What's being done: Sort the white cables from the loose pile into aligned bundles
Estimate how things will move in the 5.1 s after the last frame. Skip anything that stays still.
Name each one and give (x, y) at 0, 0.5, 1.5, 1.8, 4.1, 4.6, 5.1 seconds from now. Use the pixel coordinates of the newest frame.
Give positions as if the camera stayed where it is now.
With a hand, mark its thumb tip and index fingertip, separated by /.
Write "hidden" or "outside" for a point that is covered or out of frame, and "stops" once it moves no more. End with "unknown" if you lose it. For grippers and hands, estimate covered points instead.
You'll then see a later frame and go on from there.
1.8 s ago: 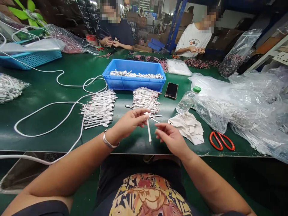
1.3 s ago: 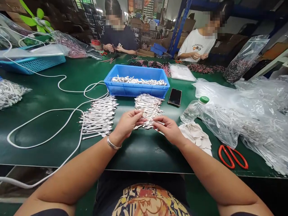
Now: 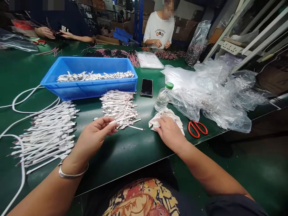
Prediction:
large white cloth: (168, 121) (146, 143) (155, 144) (155, 153) (144, 145) stops
short white cable: (122, 119) (132, 133) hidden hidden (147, 146) stops
left hand: (117, 124)/(116, 122) (131, 143)/(129, 137) (159, 163)/(157, 135) (150, 169)/(144, 167) (111, 173)/(113, 169) (108, 172)/(110, 161) unknown
right hand: (156, 129)/(155, 126) (139, 161)/(135, 153) (183, 136)/(173, 136) (201, 152)/(163, 151) unknown

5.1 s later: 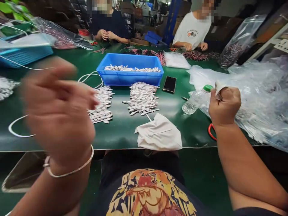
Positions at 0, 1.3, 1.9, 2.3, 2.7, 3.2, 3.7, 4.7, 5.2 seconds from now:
small stained wiping rag: (219, 90) (159, 135) (160, 134) (166, 133) (170, 132) (160, 136) (172, 134) (172, 135) (163, 131)
left hand: (81, 91)/(77, 75) (152, 137)/(154, 136) (152, 137)/(154, 136) (151, 137)/(154, 136) (152, 136)/(154, 136) (152, 136)/(154, 136) (153, 135)/(154, 133) (151, 138)/(155, 137) (154, 136)/(154, 137)
right hand: (212, 91)/(214, 89) (165, 141)/(160, 141) (167, 139)/(164, 140) (171, 139)/(168, 140) (172, 138)/(169, 139) (167, 139)/(164, 140) (177, 140)/(169, 136) (177, 138)/(168, 138) (167, 137)/(165, 138)

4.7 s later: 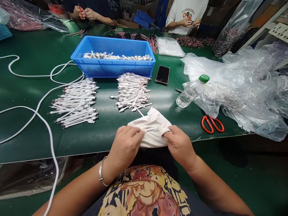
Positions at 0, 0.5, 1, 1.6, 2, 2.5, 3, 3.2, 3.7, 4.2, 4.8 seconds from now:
small stained wiping rag: (165, 132) (155, 128) (165, 127) (156, 134) (159, 128) (158, 131) hidden hidden hidden hidden hidden
bundle of white cables: (76, 103) (76, 103) (76, 103) (76, 103) (76, 103) (76, 103) (72, 106) (72, 103) (76, 93) (73, 92) (68, 91)
short white cable: (151, 130) (149, 129) (152, 128) (126, 122) (79, 128) (71, 128) hidden hidden hidden hidden hidden
left hand: (142, 138)/(146, 136) (145, 135)/(145, 135) (144, 135)/(144, 137) (123, 131)/(123, 132) (85, 128)/(84, 129) (57, 133)/(64, 127) (69, 130)/(75, 128) (68, 121)/(73, 125) (71, 102)/(73, 104) unknown
right hand: (169, 135)/(161, 135) (159, 134)/(158, 135) (170, 132)/(166, 133) (156, 136)/(155, 134) (154, 132)/(159, 128) (153, 133)/(156, 127) (149, 135)/(150, 132) (149, 135)/(150, 131) (150, 133)/(150, 131) (151, 131)/(151, 131) (152, 128)/(153, 129)

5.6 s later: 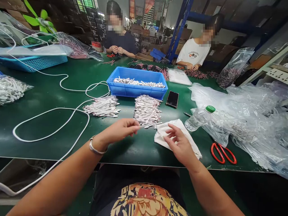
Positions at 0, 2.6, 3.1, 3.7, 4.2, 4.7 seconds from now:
short white cable: (145, 125) (139, 140) (136, 140) stops
short white cable: hidden hidden hidden (142, 122) (139, 138) (140, 141)
left hand: (138, 126)/(139, 129) (134, 136)/(134, 135) (137, 117)/(136, 117) (136, 125)/(139, 123) (133, 141)/(136, 135) (132, 139)/(131, 145)

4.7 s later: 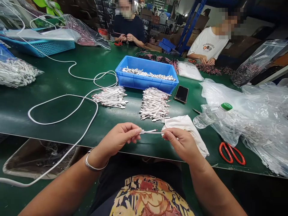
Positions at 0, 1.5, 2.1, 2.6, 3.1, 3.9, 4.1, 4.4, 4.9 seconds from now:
short white cable: hidden (148, 130) (154, 139) (154, 140) (153, 142) (147, 135) stops
short white cable: hidden hidden hidden hidden hidden hidden (164, 105) (152, 132) (152, 135)
left hand: (142, 130)/(140, 135) (142, 132)/(139, 119) (145, 143)/(146, 138) (144, 142)/(145, 140) (142, 139)/(145, 147) (141, 137)/(143, 132) (139, 134)/(141, 125) (149, 138)/(148, 129) (144, 138)/(144, 134)
right hand: (166, 133)/(162, 136) (167, 134)/(159, 132) (170, 140)/(168, 136) (168, 142)/(166, 139) (165, 136)/(165, 144) (169, 106)/(165, 106) (173, 107)/(168, 107) (170, 133)/(161, 126) (169, 136)/(165, 131)

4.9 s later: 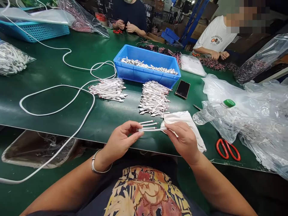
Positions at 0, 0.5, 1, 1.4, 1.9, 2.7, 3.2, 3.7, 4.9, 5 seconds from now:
short white cable: (151, 130) (149, 129) (141, 135) (145, 130) stops
short white cable: hidden hidden hidden hidden (149, 121) (150, 131) (148, 131) (142, 131) (144, 133) (144, 133)
left hand: (142, 133)/(142, 128) (139, 127)/(139, 133) (138, 134)/(140, 126) (138, 131)/(141, 128) (144, 129)/(145, 119) (138, 132)/(141, 131) (137, 130)/(135, 138) (136, 133)/(137, 126) (142, 126)/(145, 124) (141, 127)/(143, 125)
right hand: (167, 131)/(164, 126) (164, 127)/(163, 134) (157, 127)/(161, 131) (161, 106)/(159, 108) (160, 125)/(155, 123) (166, 134)/(164, 131) (161, 128)/(158, 128) (161, 113)/(159, 112) (167, 126)/(161, 122) (166, 126)/(163, 122)

